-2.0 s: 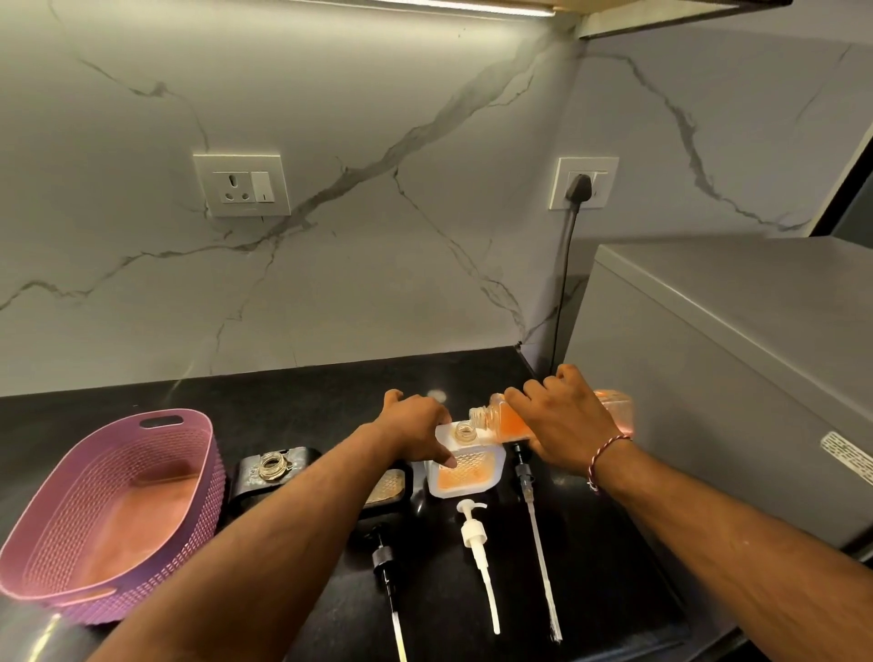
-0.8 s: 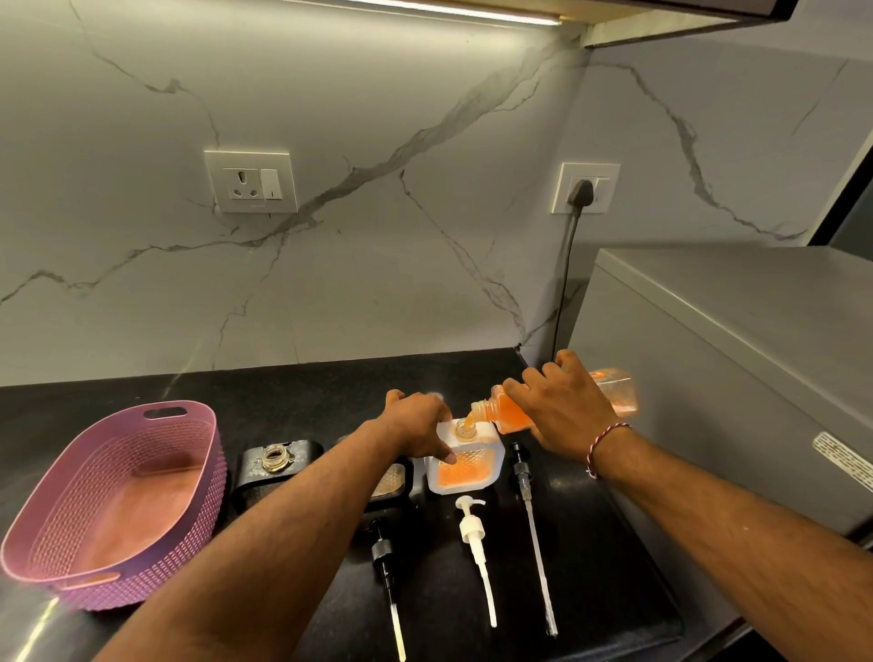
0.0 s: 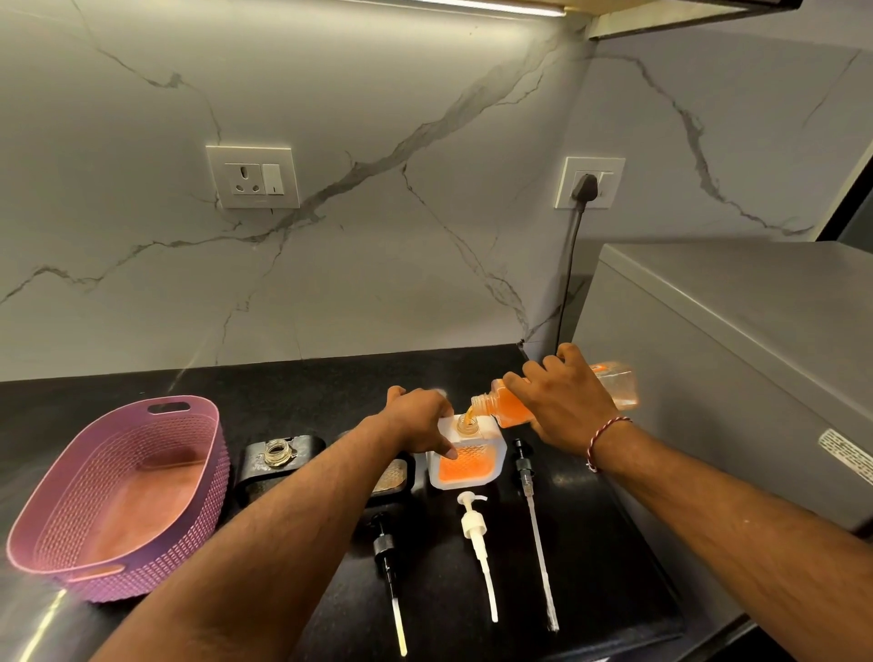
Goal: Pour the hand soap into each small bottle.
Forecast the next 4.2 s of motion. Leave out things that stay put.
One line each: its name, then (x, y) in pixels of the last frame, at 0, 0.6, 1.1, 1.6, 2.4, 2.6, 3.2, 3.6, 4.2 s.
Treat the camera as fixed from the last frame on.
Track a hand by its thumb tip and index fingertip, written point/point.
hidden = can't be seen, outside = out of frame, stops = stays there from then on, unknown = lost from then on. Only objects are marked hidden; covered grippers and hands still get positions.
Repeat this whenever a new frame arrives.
large clear hand soap bottle with orange label: (558, 396) (552, 415) (536, 410) (484, 399) (458, 397) (457, 395) (462, 389) stops
left hand: (459, 447)/(452, 413) (459, 448)/(453, 414) (433, 445)/(417, 392) (367, 464)/(363, 425) stops
right hand: (528, 418)/(512, 376) (514, 430)/(512, 383) (511, 418)/(525, 376) (456, 417)/(457, 373) (433, 415)/(419, 393) (435, 410)/(422, 391) (442, 414)/(427, 385) (434, 411)/(419, 381) (438, 420)/(423, 387)

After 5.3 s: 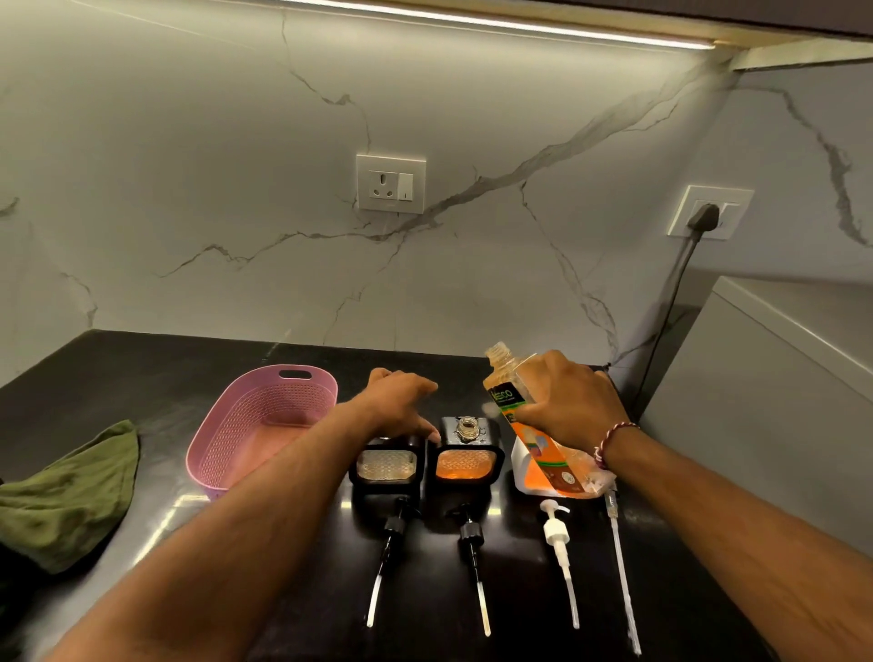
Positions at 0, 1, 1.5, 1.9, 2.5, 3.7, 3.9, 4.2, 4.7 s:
large clear hand soap bottle with orange label: (543, 427) (469, 387) (465, 381) (457, 369) (442, 360) (419, 348) (415, 347) stops
left hand: (443, 431)/(439, 379) (368, 445)/(368, 416) stops
right hand: (511, 402)/(537, 366) (433, 400)/(428, 378) (436, 401)/(433, 384) (432, 397)/(431, 383) (434, 392)/(421, 384) (419, 387)/(403, 374) (419, 387)/(404, 375) (422, 388)/(405, 376) (423, 396)/(400, 380)

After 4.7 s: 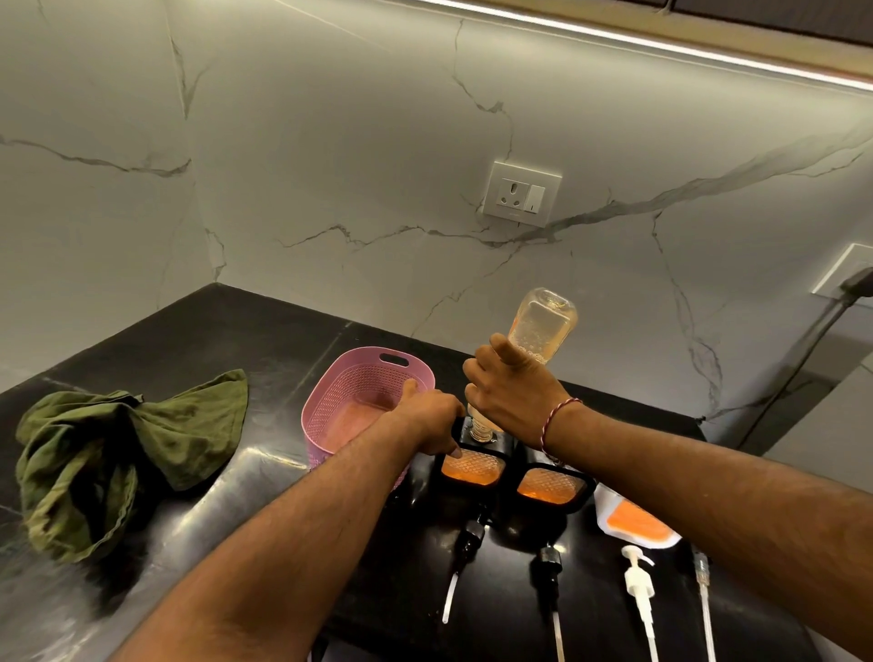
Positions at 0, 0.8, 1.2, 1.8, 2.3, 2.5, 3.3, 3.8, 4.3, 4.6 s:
large clear hand soap bottle with orange label: (525, 358) (520, 356) (519, 355) (519, 356) (522, 356) (521, 355) (522, 354) (525, 354) (546, 365) (579, 407)
right hand: (529, 408)/(510, 388) (522, 408)/(502, 385) (522, 410)/(501, 386) (520, 412)/(498, 386) (520, 409)/(502, 388) (515, 409)/(499, 392) (507, 406)/(490, 383) (515, 411)/(496, 384) (526, 408)/(510, 388) (538, 418)/(528, 381)

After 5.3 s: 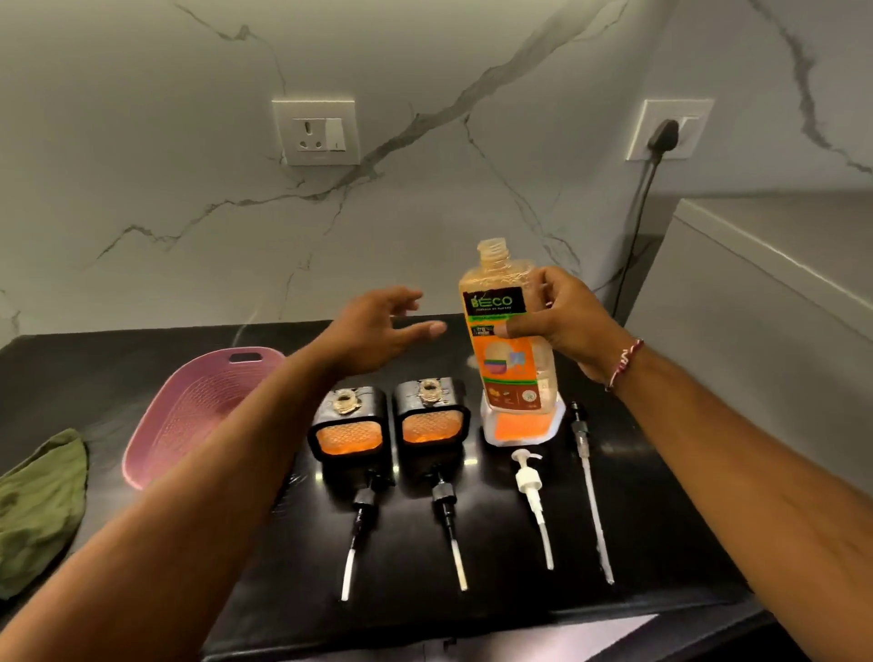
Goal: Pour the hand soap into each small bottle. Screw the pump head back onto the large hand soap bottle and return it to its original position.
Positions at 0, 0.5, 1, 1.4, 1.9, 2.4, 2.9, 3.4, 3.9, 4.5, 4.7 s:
large clear hand soap bottle with orange label: (507, 334) (625, 316) (633, 340) (629, 356) (629, 356) (637, 353) (633, 367) (639, 363) stops
black pump head with long clear tube: (587, 468) (587, 468) (587, 468) (587, 468) (583, 480) (586, 450) (627, 378) (744, 210) (721, 220) (724, 219) (731, 195)
left hand: (442, 326)/(424, 288) (604, 323)/(592, 287) (623, 356)/(609, 313) (625, 370)/(609, 329) (619, 368)/(609, 332) (624, 363)/(614, 319) (656, 284)/(623, 283) (624, 337)/(624, 305) (630, 346)/(626, 309) stops
right hand: (499, 327)/(515, 288) (608, 320)/(622, 279) (613, 359)/(625, 312) (616, 374)/(637, 342) (558, 423)/(576, 420) (576, 395)/(582, 398) (625, 307)/(630, 323) (767, 136)/(760, 156) (731, 156)/(735, 162) (730, 153)/(731, 160) (735, 133)/(739, 136)

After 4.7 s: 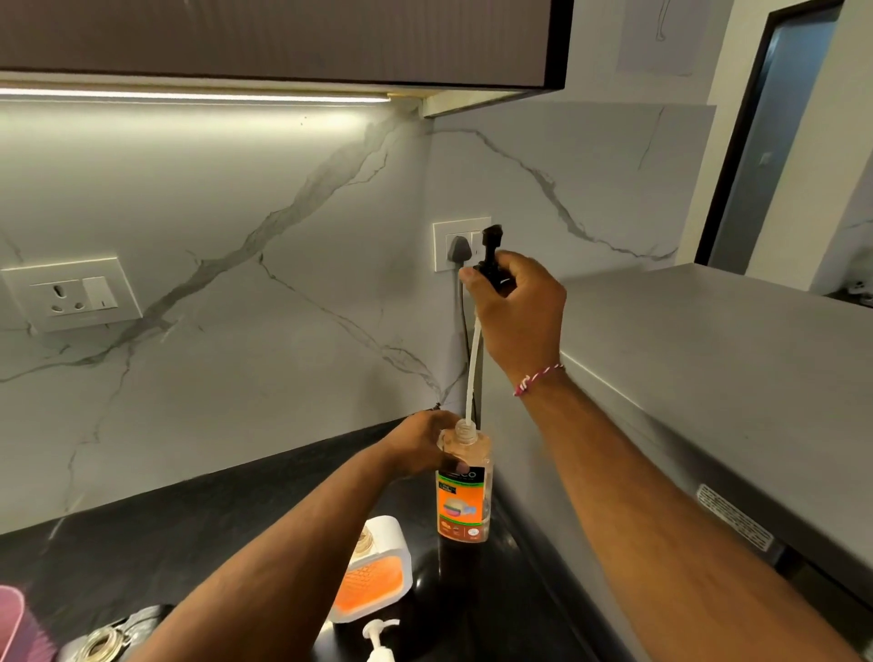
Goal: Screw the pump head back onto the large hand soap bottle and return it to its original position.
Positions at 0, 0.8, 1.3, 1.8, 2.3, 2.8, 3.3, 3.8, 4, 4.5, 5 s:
large clear hand soap bottle with orange label: (464, 487) (463, 486) (462, 483) (462, 486) (461, 490) (463, 488) (465, 486) (464, 490) (464, 492) (451, 513) (447, 511)
black pump head with long clear tube: (479, 324) (459, 385) (464, 409) (463, 413) (466, 417) (467, 418) (465, 419) (466, 418) (465, 417) (472, 440) (459, 432)
left hand: (465, 462)/(459, 422) (464, 462)/(464, 434) (467, 466)/(464, 433) (472, 467)/(465, 435) (466, 468)/(464, 446) (472, 463)/(465, 438) (472, 466)/(463, 443) (467, 464)/(460, 439) (464, 462)/(457, 433) (451, 480)/(429, 411) (451, 505)/(440, 438)
right hand: (468, 269)/(478, 267) (444, 388)/(454, 384) (458, 427)/(466, 400) (455, 431)/(477, 385) (442, 432)/(473, 393) (473, 435)/(497, 387) (461, 428)/(481, 386) (446, 430)/(480, 398) (442, 427)/(483, 392) (467, 468)/(483, 454) (461, 497)/(480, 457)

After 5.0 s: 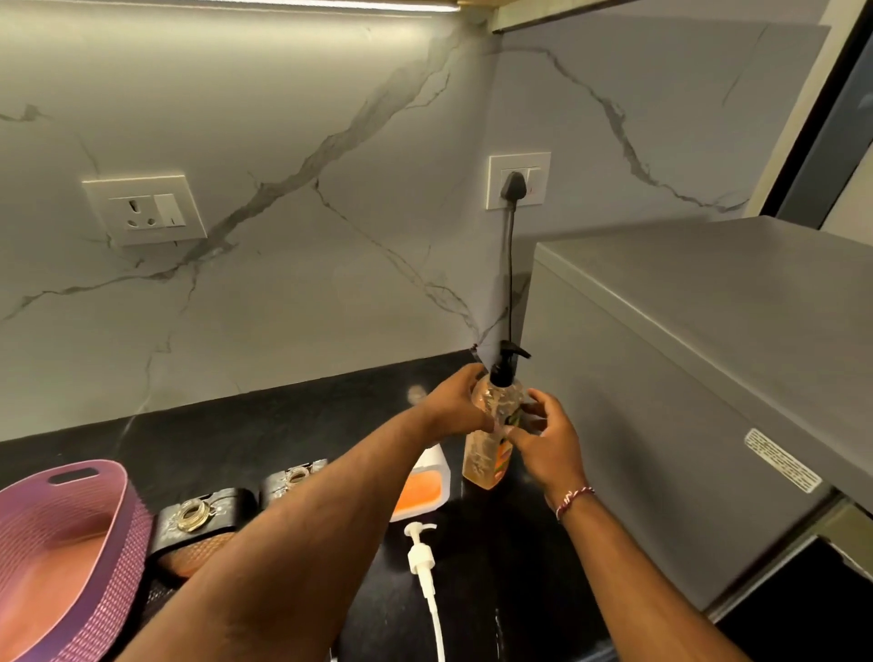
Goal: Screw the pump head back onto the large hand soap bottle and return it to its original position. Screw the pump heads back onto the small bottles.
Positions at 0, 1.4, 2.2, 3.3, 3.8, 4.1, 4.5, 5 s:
white pump head with tube: (424, 569) (406, 566) (400, 408) (398, 446) stops
left hand: (493, 431)/(484, 372) (386, 484)/(377, 416) (398, 475)/(385, 442) (396, 472)/(389, 445) (397, 471)/(391, 450) (398, 472)/(394, 452) (401, 471)/(393, 449) (393, 470)/(386, 442)
right hand: (502, 425)/(523, 391) (390, 535)/(408, 526) (396, 404)/(410, 390) (396, 454)/(418, 398) (387, 453)/(416, 400) (387, 450)/(425, 392) (392, 456)/(415, 402) (378, 457)/(413, 399)

